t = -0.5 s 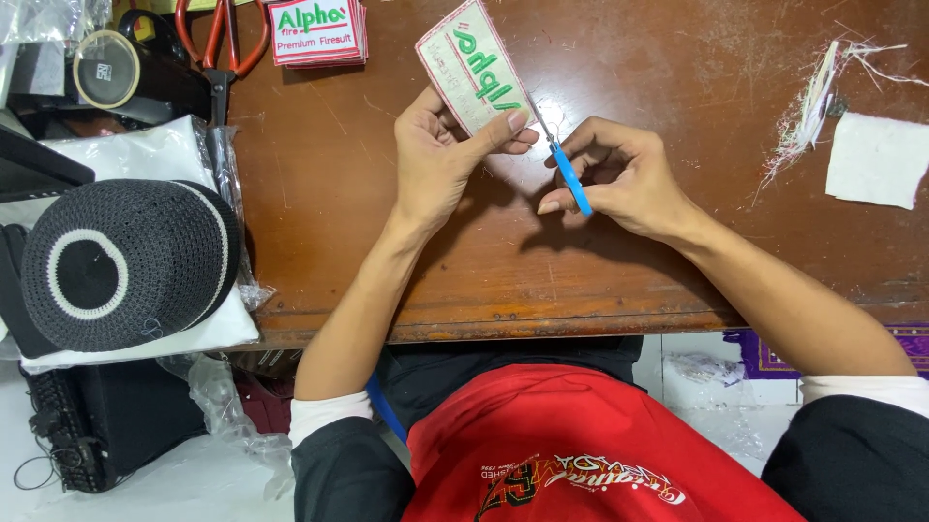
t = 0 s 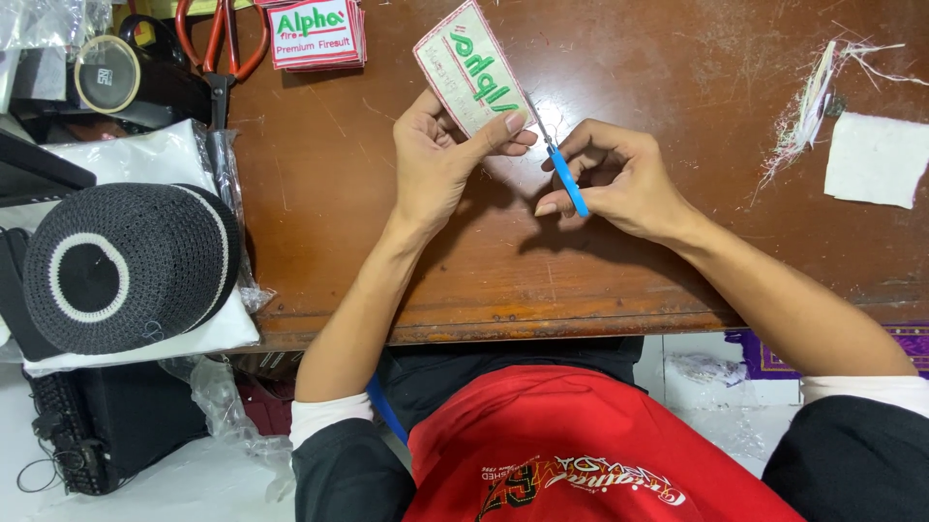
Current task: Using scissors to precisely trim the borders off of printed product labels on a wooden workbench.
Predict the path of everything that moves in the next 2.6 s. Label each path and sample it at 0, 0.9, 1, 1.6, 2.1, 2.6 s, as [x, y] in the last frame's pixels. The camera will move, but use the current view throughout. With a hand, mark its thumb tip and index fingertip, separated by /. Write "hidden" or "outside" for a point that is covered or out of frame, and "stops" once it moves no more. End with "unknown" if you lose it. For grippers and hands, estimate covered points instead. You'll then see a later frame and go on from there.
white Alpha label with red border: [472, 71] [470, 76] [470, 83] [487, 100] stops
left hand: [521, 123]/[503, 96] [507, 113]/[505, 101] [483, 95]/[495, 93] [509, 117]/[499, 96] stops

